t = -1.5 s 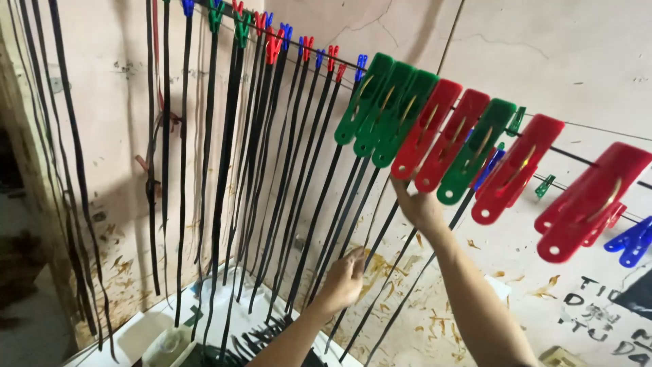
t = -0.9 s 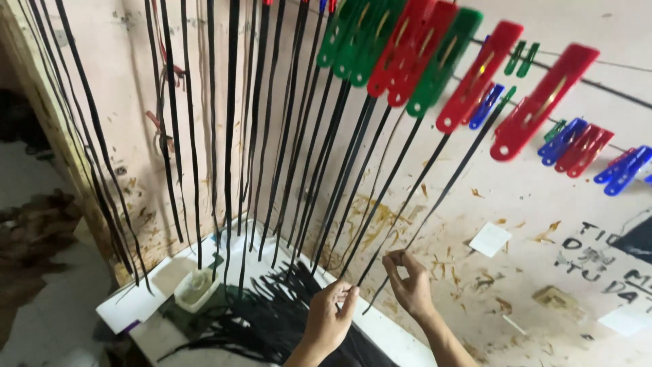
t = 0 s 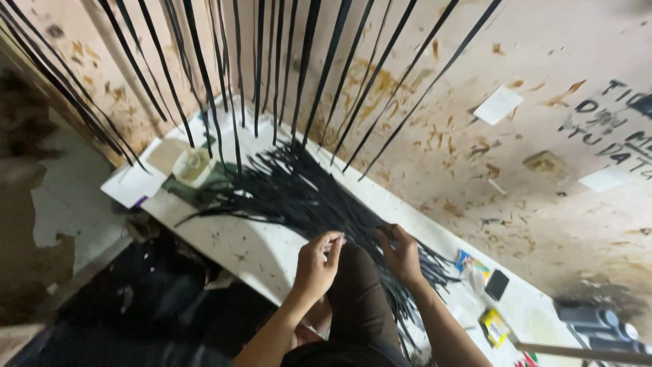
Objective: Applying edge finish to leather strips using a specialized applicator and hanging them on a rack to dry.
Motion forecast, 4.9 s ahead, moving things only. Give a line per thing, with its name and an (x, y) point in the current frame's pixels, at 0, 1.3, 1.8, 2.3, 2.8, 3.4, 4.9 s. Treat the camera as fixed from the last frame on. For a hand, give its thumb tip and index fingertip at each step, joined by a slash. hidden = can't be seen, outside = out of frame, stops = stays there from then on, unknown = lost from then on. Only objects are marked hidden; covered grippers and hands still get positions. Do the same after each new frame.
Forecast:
black leather strip: hidden hidden hidden (382, 276) (410, 341) outside outside
left hand: (341, 241)/(344, 237) (334, 277)/(333, 281) (361, 320)/(359, 325) (390, 330)/(386, 328) (420, 360)/(418, 354) outside outside
right hand: (379, 233)/(384, 239) (325, 303)/(328, 287) (385, 271)/(388, 272) (402, 300)/(401, 302) (429, 361)/(427, 362) outside outside

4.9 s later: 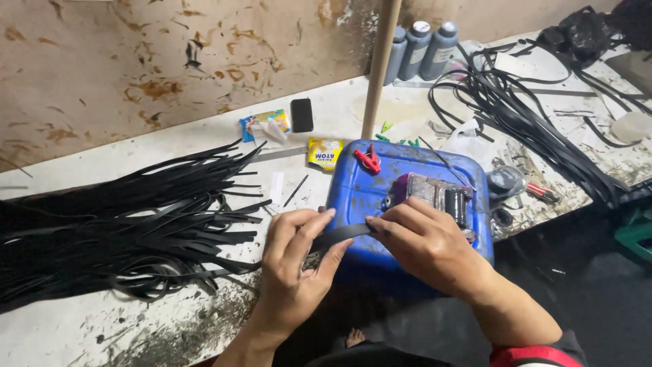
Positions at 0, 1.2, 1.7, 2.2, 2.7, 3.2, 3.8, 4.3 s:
black leather strip: (331, 236) (216, 238) (196, 232) (227, 240) (263, 234) (295, 199) (432, 182) (389, 111)
left hand: (347, 237)/(330, 212) (274, 266)/(280, 261) (238, 257)/(241, 251) (260, 246)/(264, 260) (305, 243)/(310, 251) (370, 281)/(377, 239) (428, 169)/(407, 170) (466, 174)/(466, 178)
right hand: (377, 229)/(370, 219) (301, 283)/(308, 294) (325, 290)/(329, 292) (345, 289)/(346, 287) (358, 284)/(362, 275) (376, 260)/(393, 267) (448, 201)/(452, 197) (465, 202)/(463, 201)

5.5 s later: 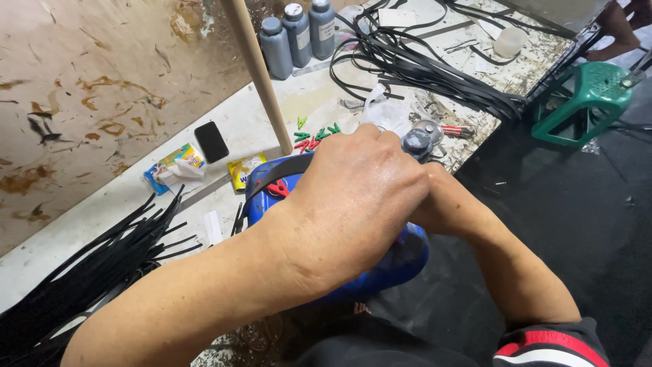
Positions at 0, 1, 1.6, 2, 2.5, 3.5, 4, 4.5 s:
black leather strip: (280, 168) (326, 210) (331, 210) (343, 208) (266, 223) (277, 214) (375, 205) (381, 205)
left hand: (381, 202)/(392, 209) (304, 219)/(299, 213) (315, 216)/(313, 216) (334, 213)/(331, 213) (359, 208)/(354, 211) (364, 207)/(361, 214) stops
right hand: (399, 194)/(400, 198) (367, 201)/(378, 202) (374, 198)/(388, 203) (393, 196)/(401, 199) (381, 199)/(384, 202) (381, 201)/(384, 205) (397, 201)/(402, 205) (410, 202)/(413, 205)

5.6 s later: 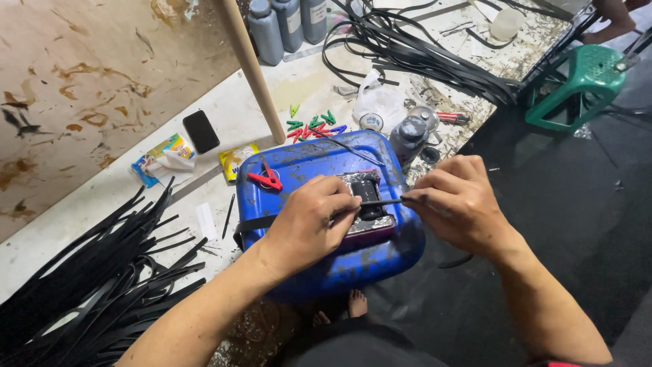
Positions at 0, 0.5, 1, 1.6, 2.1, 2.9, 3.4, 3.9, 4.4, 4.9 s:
right hand: (403, 197)/(409, 202) (387, 200)/(393, 201) (376, 201)/(380, 204) (400, 199)/(404, 203) (375, 202)/(380, 205) (373, 205)/(378, 208) (390, 207)/(398, 209) (401, 206)/(408, 208) (392, 208)/(397, 205) (376, 206)/(384, 208)

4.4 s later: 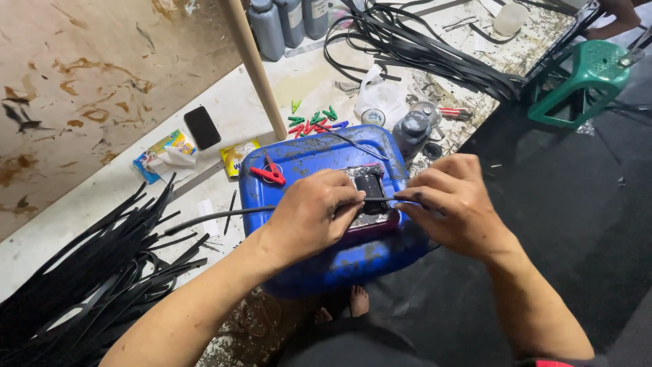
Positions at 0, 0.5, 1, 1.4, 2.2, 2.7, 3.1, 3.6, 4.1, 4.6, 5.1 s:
black leather strip: (380, 199) (372, 198) (381, 198) (380, 198) (382, 198) (401, 195) (412, 194) (406, 192) (414, 190) (427, 189) (425, 189)
left hand: (360, 203)/(359, 207) (358, 204)/(358, 207) (358, 204)/(359, 206) (359, 204)/(360, 204) (361, 203)/(359, 207) (376, 198)/(369, 202) (383, 205)/(377, 201) (374, 194)/(374, 197) (387, 191)/(385, 198) (385, 203)/(390, 197) (393, 193)/(405, 189)
right hand: (396, 201)/(401, 199) (380, 199)/(388, 202) (399, 196)/(404, 200) (397, 195)/(404, 199) (397, 194)/(403, 198) (415, 191)/(419, 196) (423, 190)/(441, 196) (414, 192)/(425, 191) (429, 190)/(431, 192) (439, 188)/(459, 194) (440, 182)/(469, 204)

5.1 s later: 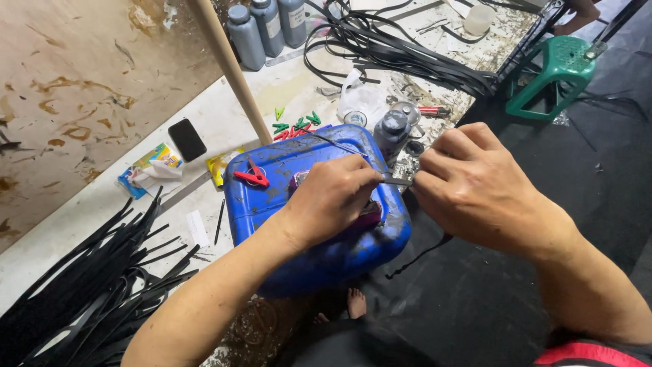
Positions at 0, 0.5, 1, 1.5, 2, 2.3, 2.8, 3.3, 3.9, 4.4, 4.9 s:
black leather strip: (399, 181) (397, 182) (421, 193) (391, 280) outside outside outside outside outside outside outside
left hand: (371, 188)/(382, 183) (373, 185)/(381, 182) (381, 195)/(393, 186) (398, 292)/(383, 308) outside outside outside outside outside outside outside
right hand: (412, 173)/(439, 191) (411, 173)/(434, 197) (435, 194)/(465, 214) (417, 293)/(420, 297) outside outside outside outside outside outside outside

